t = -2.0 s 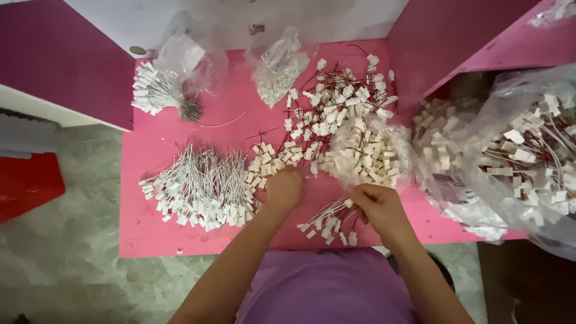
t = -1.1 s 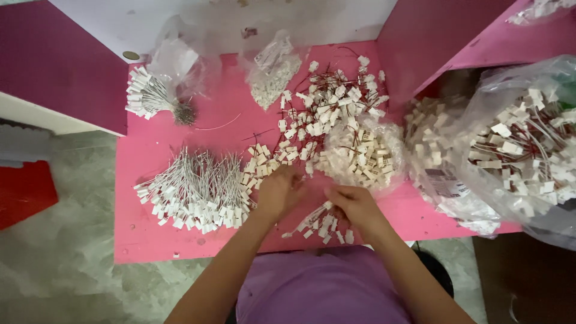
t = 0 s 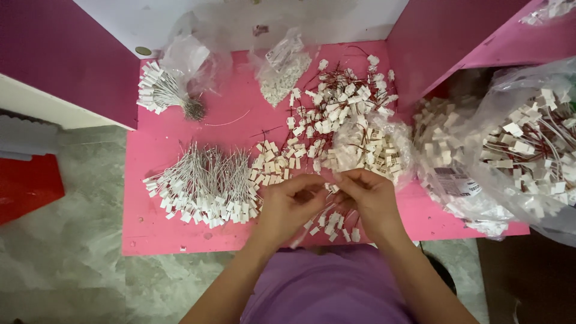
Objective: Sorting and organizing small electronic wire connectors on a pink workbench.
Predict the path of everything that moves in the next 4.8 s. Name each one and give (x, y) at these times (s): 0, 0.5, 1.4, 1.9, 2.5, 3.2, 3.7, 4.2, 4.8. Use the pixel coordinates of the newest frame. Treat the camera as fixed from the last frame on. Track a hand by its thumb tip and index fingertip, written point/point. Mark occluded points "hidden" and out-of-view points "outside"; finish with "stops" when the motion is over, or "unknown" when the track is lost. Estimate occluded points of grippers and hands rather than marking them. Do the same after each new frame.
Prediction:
white connector with red and white wires: (333, 189) (337, 192) (376, 189) (370, 199) (370, 199) hidden hidden hidden hidden
cream connector housing with wires: hidden hidden hidden hidden hidden hidden (331, 179) (334, 180) (340, 171)
left hand: (323, 196)/(326, 180) (333, 203)/(332, 189) (284, 204)/(279, 196) (309, 201)/(308, 188) (312, 193)/(311, 184) (322, 170)/(326, 169) (316, 175)/(323, 177) (318, 187)/(324, 184) (313, 190)/(316, 193)
right hand: (339, 178)/(335, 180) (340, 177)/(339, 184) (363, 184)/(369, 182) (315, 192)/(306, 192) (374, 142)/(377, 137) (328, 185)/(325, 189) (332, 166)/(326, 168) (332, 170)/(325, 171) (336, 179)/(332, 167)

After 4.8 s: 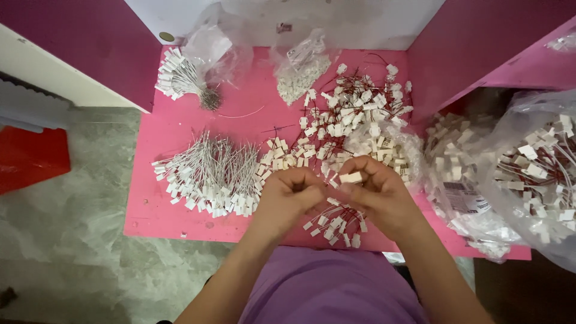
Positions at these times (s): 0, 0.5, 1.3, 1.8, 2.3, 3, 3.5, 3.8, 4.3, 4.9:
cream connector housing with wires: (350, 178) (347, 176) (350, 192) (346, 191) (340, 199) (326, 197) (323, 200) (345, 200) (344, 202) (332, 196)
left hand: (321, 194)/(324, 197) (316, 196)/(317, 200) (322, 208)/(320, 211) (321, 210)/(319, 213) (318, 210)/(313, 217) (317, 202)/(309, 210) (311, 205)/(306, 212) (290, 179)/(290, 180) (302, 184)/(304, 178) (295, 181)/(295, 173)
right hand: (346, 186)/(342, 174) (346, 184)/(336, 168) (359, 174)/(343, 188) (356, 176)/(344, 187) (344, 183)/(333, 197) (330, 186)/(331, 199) (327, 189)/(327, 202) (347, 186)/(346, 202) (344, 188)/(345, 205) (335, 182)/(327, 193)

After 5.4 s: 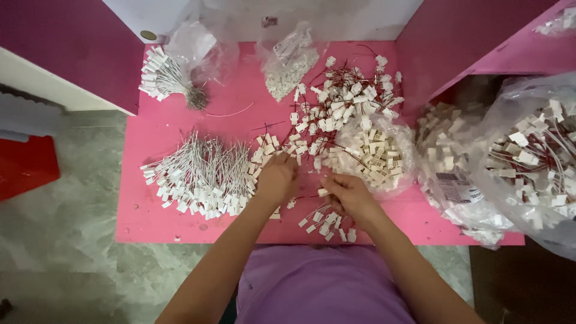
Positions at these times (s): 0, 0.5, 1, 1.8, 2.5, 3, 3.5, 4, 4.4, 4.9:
cream connector housing with wires: (323, 192) (327, 179) (325, 181) (315, 179) (316, 180) (314, 183) (271, 188) (268, 188) (273, 186) hidden
white wire lead with plug: hidden hidden hidden hidden hidden hidden (246, 206) (251, 187) (268, 176) (258, 197)
left hand: (294, 174)/(291, 166) (317, 170)/(320, 159) (315, 175)/(317, 162) (308, 189)/(307, 177) (232, 170)/(230, 169) (257, 184)/(243, 183) (249, 175)/(255, 178) (232, 166)/(229, 156) (263, 181)/(272, 181) (251, 164)/(262, 160)
right hand: (324, 179)/(319, 189) (330, 169)/(323, 173) (326, 166)/(318, 170) (321, 164)/(322, 178) (317, 169)/(311, 179) (316, 163)/(314, 179) (267, 176)/(264, 183) (269, 188)/(270, 194) (272, 192)/(275, 195) (279, 206)/(280, 208)

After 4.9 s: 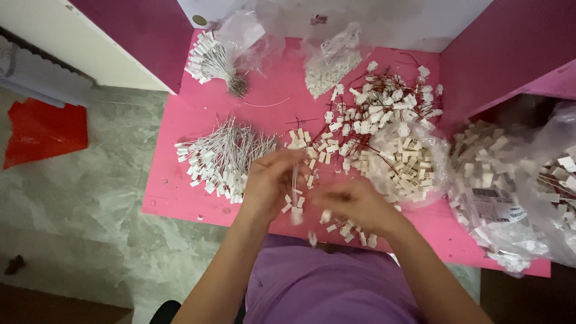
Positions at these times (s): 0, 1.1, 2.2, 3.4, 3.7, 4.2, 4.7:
cream connector housing with wires: hidden (351, 181) (343, 190) (359, 197) (356, 196) (363, 190) (357, 187)
white wire lead with plug: (295, 191) (335, 191) hidden (343, 198) (340, 197) hidden hidden
left hand: (294, 158)/(304, 155) (328, 196)/(322, 203) (339, 196)/(332, 206) (351, 184)/(355, 175) (350, 184)/(355, 180) (356, 193)/(362, 180) (349, 194)/(353, 180)
right hand: (313, 203)/(312, 205) (359, 163)/(348, 178) (345, 177)/(341, 192) (362, 184)/(353, 192) (359, 181)/(350, 190) (368, 176)/(371, 189) (365, 180)/(361, 188)

